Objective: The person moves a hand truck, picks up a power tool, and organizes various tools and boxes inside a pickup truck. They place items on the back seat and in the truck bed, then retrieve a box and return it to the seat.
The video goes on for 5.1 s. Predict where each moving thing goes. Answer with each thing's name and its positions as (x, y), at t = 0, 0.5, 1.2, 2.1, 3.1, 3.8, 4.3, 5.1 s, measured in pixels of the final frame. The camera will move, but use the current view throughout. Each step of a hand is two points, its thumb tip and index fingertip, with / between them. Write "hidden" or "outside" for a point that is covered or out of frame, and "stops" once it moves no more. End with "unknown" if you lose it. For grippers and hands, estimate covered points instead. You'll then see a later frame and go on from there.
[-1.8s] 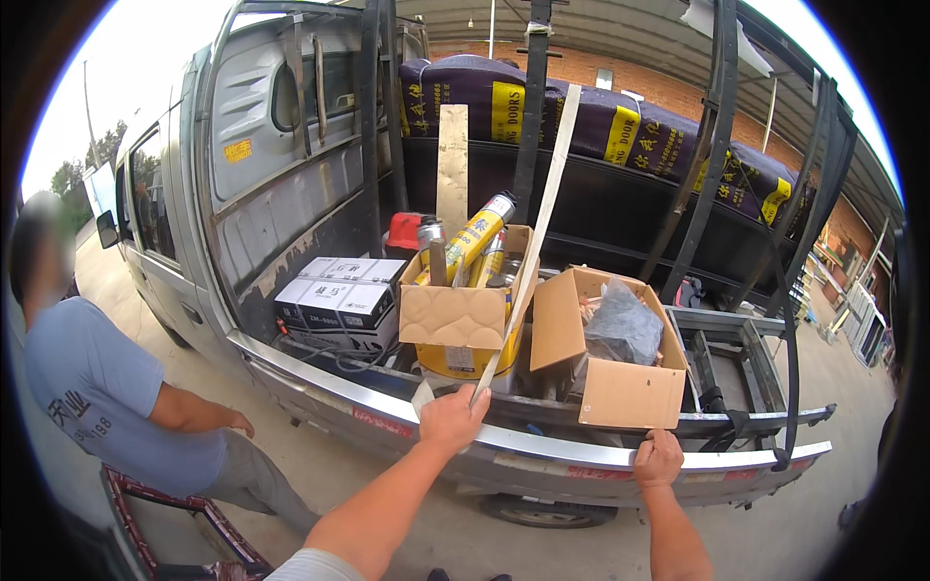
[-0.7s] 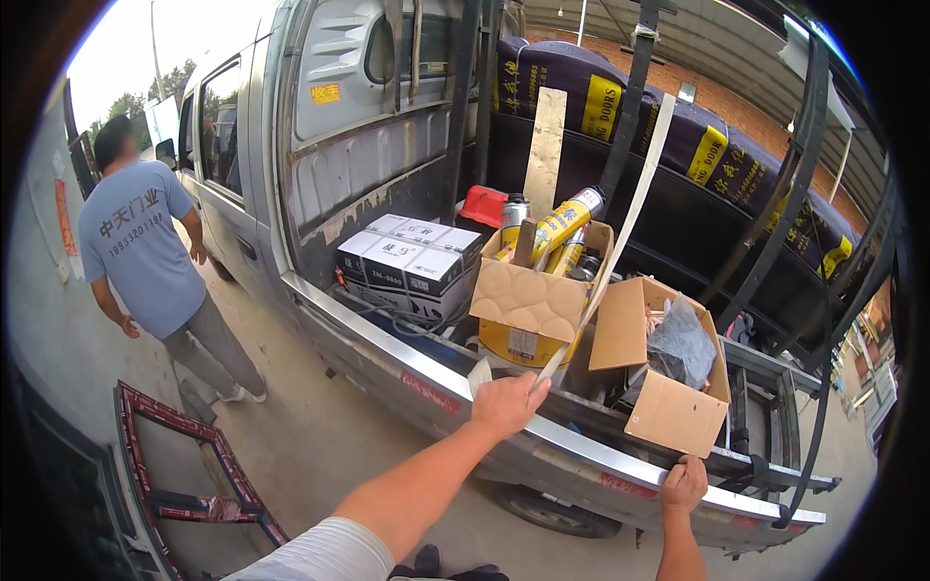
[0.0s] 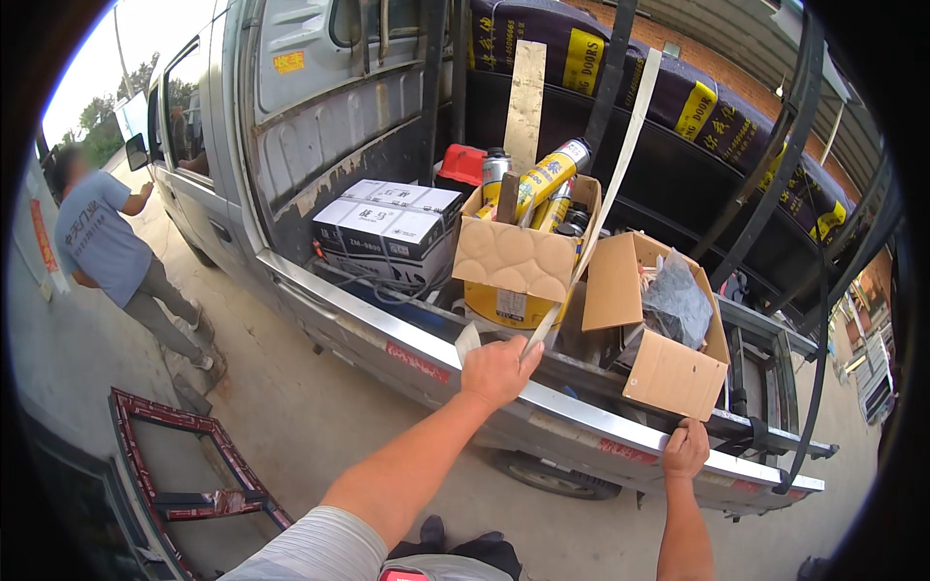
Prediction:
left hand: (539, 347)/(518, 356) (540, 347)/(517, 357) (541, 355)/(522, 363) (425, 311)/(426, 306) (363, 317)/(365, 313) (311, 267)/(312, 264) (305, 276)/(310, 272) (295, 269)/(297, 264)
right hand: (687, 429)/(683, 428) (687, 430)/(683, 427) (690, 437)/(685, 433) (686, 455)/(685, 449) (465, 353)/(457, 333) (440, 336)/(436, 330) (430, 337)/(426, 328) (398, 325)/(391, 315)

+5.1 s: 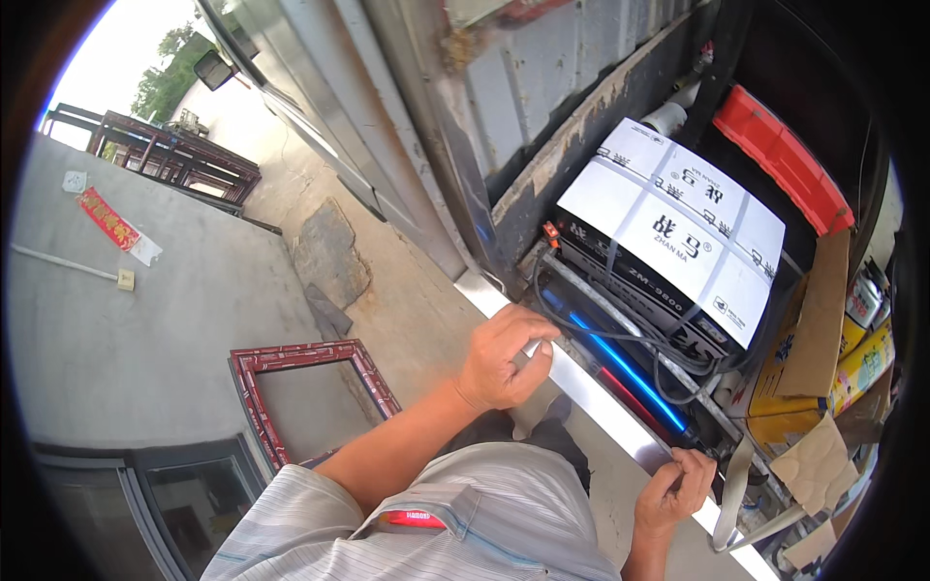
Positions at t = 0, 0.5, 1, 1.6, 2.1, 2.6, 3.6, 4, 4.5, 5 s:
black tool with red button: hidden hidden hidden hidden (385, 54) (385, 54) (406, 53) (400, 57) (383, 55) (365, 45)
left hand: (545, 343)/(552, 337) (370, 205)/(391, 216) (378, 197)/(392, 224) (277, 307)/(287, 304) (236, 358)/(242, 352) (348, 357)/(347, 360) (412, 69)/(402, 58) (406, 76)/(395, 62) (391, 81)/(377, 62) (374, 64)/(349, 61)
right hand: (680, 466)/(679, 453) (611, 357)/(606, 347) (620, 360)/(615, 352) (620, 364)/(617, 357) (383, 262)/(376, 259) (439, 130)/(440, 128) (532, 147)/(543, 146) (532, 151)/(540, 151) (539, 152)/(551, 154) (541, 155)/(557, 157)

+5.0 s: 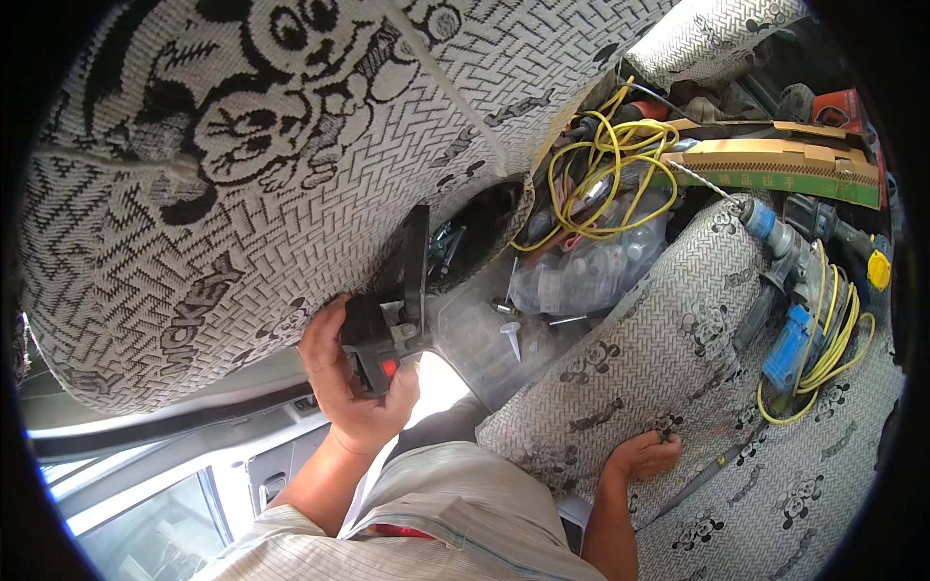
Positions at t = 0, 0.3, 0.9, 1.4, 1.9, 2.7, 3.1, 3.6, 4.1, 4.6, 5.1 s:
black tool with red button: (384, 334) (404, 315) (487, 216) (503, 200) (501, 214) stops
black cutting disc: hidden hidden hidden hidden hidden hidden (741, 38) (742, 44) (755, 25) (758, 25) (741, 37)
left hand: (420, 369)/(334, 305) (430, 343)/(363, 284) (493, 239)/(466, 183) (510, 216)/(487, 170) (664, 204)/(675, 172) (730, 71)/(717, 57) (736, 61)/(737, 52) (746, 81)/(729, 61) (758, 44)/(757, 32) (754, 33)/(762, 31) (740, 68)/(722, 52)
right hand: (658, 436)/(673, 438) (658, 435)/(673, 438) (654, 437)/(666, 437) (649, 437)/(662, 438) (639, 437)/(649, 437) (611, 442)/(629, 444) stops

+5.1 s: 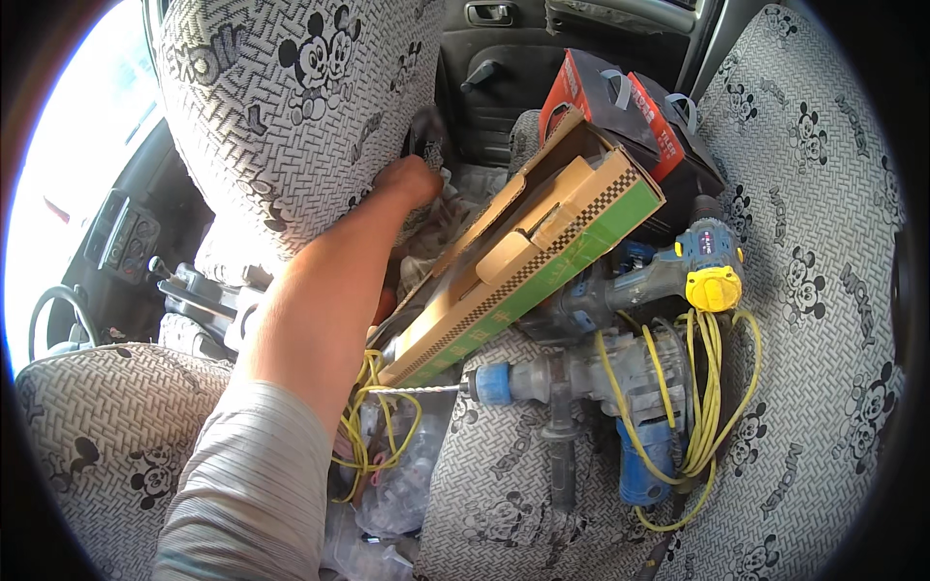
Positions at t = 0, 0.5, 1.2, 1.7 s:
left hand: (435, 179)/(416, 175) (427, 184)/(409, 184) (426, 176)/(423, 168) (377, 363)/(376, 355)

